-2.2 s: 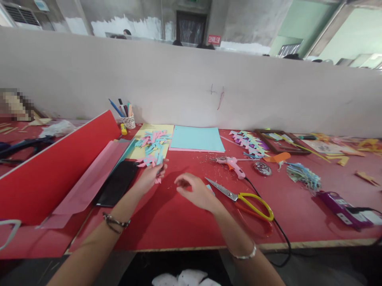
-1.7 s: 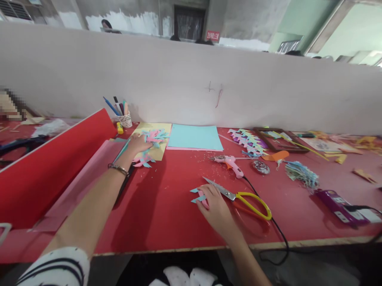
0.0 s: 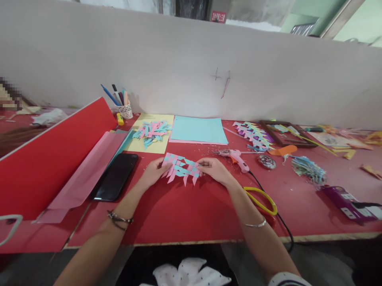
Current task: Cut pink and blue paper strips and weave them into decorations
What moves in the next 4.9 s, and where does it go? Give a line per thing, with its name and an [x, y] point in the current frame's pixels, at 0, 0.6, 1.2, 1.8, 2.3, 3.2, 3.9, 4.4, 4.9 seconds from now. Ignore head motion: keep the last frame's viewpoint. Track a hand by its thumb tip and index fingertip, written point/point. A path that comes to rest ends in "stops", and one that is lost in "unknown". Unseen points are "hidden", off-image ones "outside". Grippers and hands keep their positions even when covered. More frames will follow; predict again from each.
pink and blue woven paper piece: [174, 165] [171, 170] [176, 172] [177, 177] [177, 174] [178, 166] [179, 166] [181, 166] [182, 165]
pink and blue woven paper piece: [190, 171] [195, 171] [201, 169] [186, 170] [186, 173] [190, 164] [191, 165] [190, 166] [195, 156]
left hand: [173, 163]/[171, 165] [173, 162]/[162, 170] [176, 167]/[172, 172] [179, 166]/[180, 170] [183, 171]/[182, 170] [180, 170]/[180, 170] [181, 171]/[180, 173] [182, 173]/[179, 176] [180, 171]/[177, 172]
right hand: [196, 169]/[196, 169] [198, 163]/[196, 165] [205, 162]/[209, 163] [188, 172]/[188, 163] [190, 169]/[188, 164] [194, 164]/[192, 163] [194, 163]/[197, 168] [192, 165]/[191, 166] [200, 157]/[198, 160]

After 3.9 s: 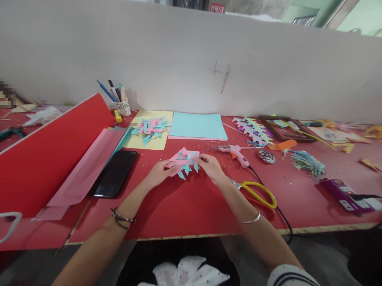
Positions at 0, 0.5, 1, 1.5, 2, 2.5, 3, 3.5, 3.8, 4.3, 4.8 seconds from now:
pink and blue woven paper piece: [178, 162] [180, 162] [181, 161] [174, 157] [174, 161] [173, 160] [177, 164] [178, 165] [178, 166] [179, 166] [182, 170]
pink and blue woven paper piece: [190, 160] [190, 161] [195, 151] [189, 160] [187, 163] [185, 164] [188, 166] [187, 166] [187, 168] [187, 166] [188, 169]
left hand: [181, 166]/[180, 169] [182, 169]/[179, 172] [179, 167]/[177, 168] [178, 162]/[177, 161] [180, 162]/[178, 160] [178, 160]/[176, 160] [180, 162]/[181, 163] [181, 163]/[180, 168] [181, 163]/[179, 170] [179, 161]/[178, 169] [183, 163]/[181, 172]
right hand: [194, 159]/[196, 163] [192, 161]/[190, 162] [200, 152]/[198, 156] [192, 160]/[193, 164] [190, 162]/[190, 165] [191, 162]/[191, 162] [191, 162]/[192, 158] [190, 162]/[193, 162] [189, 163]/[191, 162] [191, 160]/[194, 163] [190, 161]/[190, 163]

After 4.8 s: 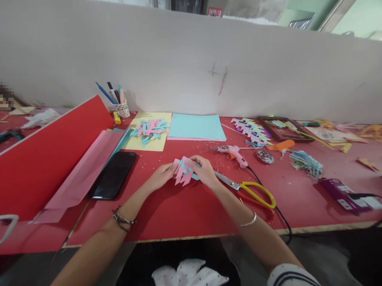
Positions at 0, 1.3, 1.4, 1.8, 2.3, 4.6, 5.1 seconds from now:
pink and blue woven paper piece: [181, 171] [180, 170] [179, 168] [152, 153] stops
pink and blue woven paper piece: [187, 170] [184, 170] [182, 169] [154, 153] stops
scissors with yellow and red handles: [244, 189] [244, 189] [244, 189] [244, 189] [244, 189] [235, 190] [185, 145]
long pink paper sheet: [84, 169] [84, 169] [84, 169] [84, 169] [84, 169] [113, 147] [143, 169]
left hand: [181, 164]/[180, 173] [185, 171]/[182, 170] [182, 169]/[179, 169] [150, 154]/[149, 155] [138, 149]/[133, 142] [101, 169]/[104, 166] [121, 193]/[125, 188]
right hand: [189, 162]/[189, 163] [186, 165]/[179, 159] [187, 164]/[182, 155] [189, 165]/[183, 162] [189, 167]/[184, 166] [240, 202]/[237, 192] [186, 151]/[190, 149]

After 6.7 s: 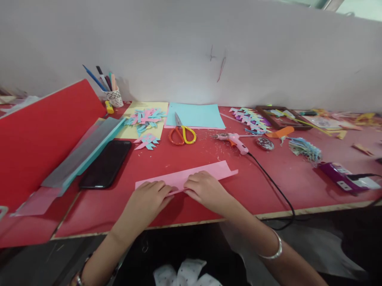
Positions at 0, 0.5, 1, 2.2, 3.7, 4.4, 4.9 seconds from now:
long pink paper sheet: [185, 178] [183, 179] [181, 180] [182, 202] [206, 188] stops
left hand: [169, 194]/[172, 191] [159, 188]/[162, 178] [146, 190]/[147, 181] [187, 205]/[195, 179] [167, 196]/[168, 183] stops
right hand: [185, 191]/[186, 193] [192, 182]/[193, 175] [220, 170]/[220, 168] [198, 143]/[192, 147] [165, 170]/[175, 173] [165, 169]/[175, 174] [166, 167]/[173, 172]

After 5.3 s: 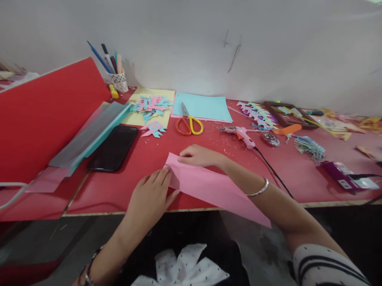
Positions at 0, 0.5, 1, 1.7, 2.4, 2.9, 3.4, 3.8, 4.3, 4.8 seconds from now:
long pink paper sheet: [212, 188] [212, 190] [203, 197] [201, 198] [198, 199] [203, 196] [210, 150] [209, 179] [219, 188] [213, 196]
left hand: [174, 187]/[170, 171] [175, 170]/[171, 155] [182, 161]/[179, 148] [186, 165]/[183, 149] [184, 166]/[186, 155] [191, 176]/[189, 158] [177, 176]/[173, 184] [181, 158]/[190, 159] [184, 162]/[180, 153] [184, 161]/[180, 149]
right hand: [179, 160]/[190, 163] [183, 152]/[191, 155] [187, 144]/[192, 150] [189, 146]/[194, 154] [195, 150]/[198, 157] [197, 162]/[194, 159] [242, 145]/[260, 129] [211, 169]/[214, 173] [199, 160]/[211, 161] [190, 141]/[197, 147]

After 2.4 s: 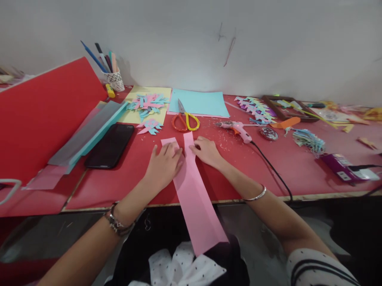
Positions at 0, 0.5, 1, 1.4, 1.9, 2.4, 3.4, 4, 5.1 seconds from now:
long pink paper sheet: [195, 193] [199, 190] [203, 144] [204, 173] [215, 182] [210, 190] [208, 194] [206, 194] [197, 181]
left hand: [180, 162]/[182, 151] [186, 171]/[185, 153] [171, 171]/[169, 178] [175, 153]/[184, 154] [180, 157]/[176, 149] [180, 157]/[176, 145] [183, 160]/[181, 146] [187, 164]/[184, 148] [189, 172]/[188, 155]
right hand: [191, 146]/[195, 153] [192, 157]/[190, 154] [235, 137]/[252, 122] [205, 163]/[208, 167] [195, 156]/[206, 156] [187, 137]/[193, 143] [191, 145]/[199, 152] [193, 146]/[200, 153] [197, 144]/[204, 152]

